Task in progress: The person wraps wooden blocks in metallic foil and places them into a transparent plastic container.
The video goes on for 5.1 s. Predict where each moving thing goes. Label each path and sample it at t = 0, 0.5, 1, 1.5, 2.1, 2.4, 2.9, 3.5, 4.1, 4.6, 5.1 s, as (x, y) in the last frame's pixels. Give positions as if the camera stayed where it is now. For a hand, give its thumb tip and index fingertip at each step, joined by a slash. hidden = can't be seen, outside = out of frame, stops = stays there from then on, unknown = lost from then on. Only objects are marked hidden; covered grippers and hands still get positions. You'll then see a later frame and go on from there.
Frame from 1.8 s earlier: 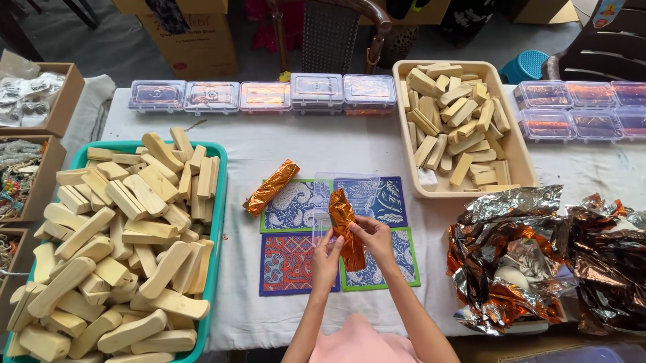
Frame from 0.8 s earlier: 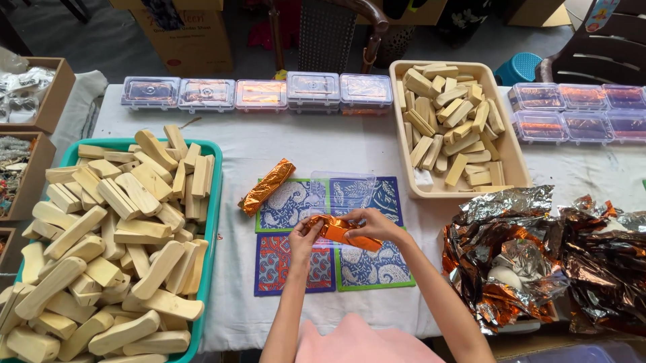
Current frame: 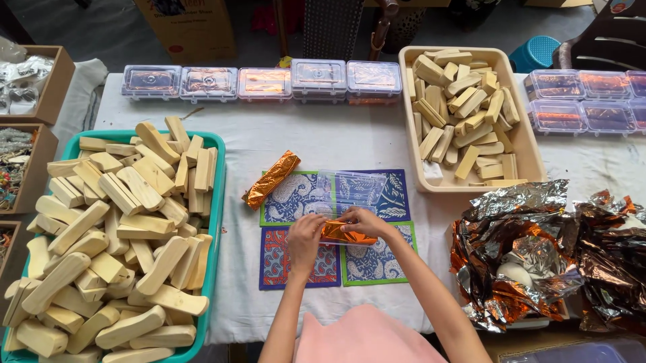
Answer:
left hand: (323, 224)/(322, 216) (331, 239)/(330, 219) (332, 240)/(330, 219) (332, 239)/(330, 219) (311, 229)/(327, 201) (324, 229)/(317, 222) (327, 238)/(319, 230) (335, 250)/(330, 218) (294, 204)/(278, 188) (285, 191)/(261, 168) (283, 190)/(266, 185)
right hand: (341, 229)/(336, 220) (349, 229)/(347, 219) (371, 231)/(357, 214) (371, 231)/(359, 217) (357, 237)/(359, 218) (358, 238)/(359, 219) (357, 239)/(358, 221) (353, 248)/(359, 217) (459, 207)/(518, 204) (482, 212)/(544, 212) (499, 217)/(557, 220)

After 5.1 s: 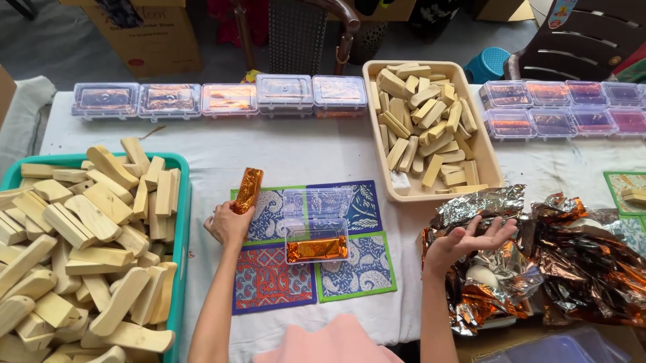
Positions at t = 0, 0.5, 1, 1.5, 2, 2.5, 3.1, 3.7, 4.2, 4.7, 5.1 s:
orange foil-wrapped block: (246, 195) (252, 229) (310, 239) (316, 242) (313, 247) (309, 235) (309, 235) (311, 235) stops
left hand: (253, 208)/(235, 204) (255, 235)/(251, 232) (306, 247)/(309, 240) (315, 257)/(310, 240) (294, 234)/(287, 226) (298, 235)/(283, 219) (297, 234)/(290, 230) (295, 235)/(303, 227) (295, 235)/(302, 224) (296, 232)/(294, 225) (291, 235)/(290, 228)
right hand: (462, 228)/(514, 228) (540, 264)/(529, 192) (324, 239)/(317, 227) (331, 240)/(327, 240) (326, 243)/(326, 243) (319, 230)/(319, 228) (314, 229)/(315, 224) (315, 230)/(317, 217) (329, 238)/(326, 224) (338, 236)/(331, 223) (342, 234)/(334, 221)

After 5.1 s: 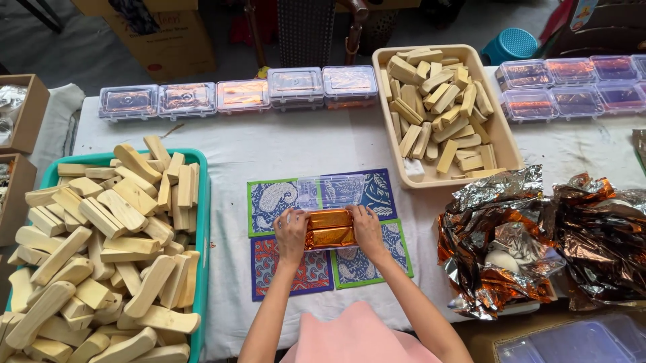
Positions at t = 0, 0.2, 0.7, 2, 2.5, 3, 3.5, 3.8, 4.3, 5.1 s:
left hand: (307, 220)/(305, 214) (306, 223)/(301, 221) (305, 223)/(300, 222) (280, 216)/(290, 211) (306, 226)/(294, 213) (305, 228)/(305, 212) (323, 248)/(319, 220) (325, 251)/(319, 221) (324, 251)/(318, 220) (320, 241)/(315, 217)
right hand: (356, 217)/(348, 205) (356, 218)/(349, 204) (354, 221)/(350, 204) (367, 204)/(360, 200) (352, 214)/(353, 202) (352, 221)/(346, 205) (337, 244)/(341, 207) (337, 247)/(340, 209) (337, 249)/(340, 208) (348, 238)/(341, 213)

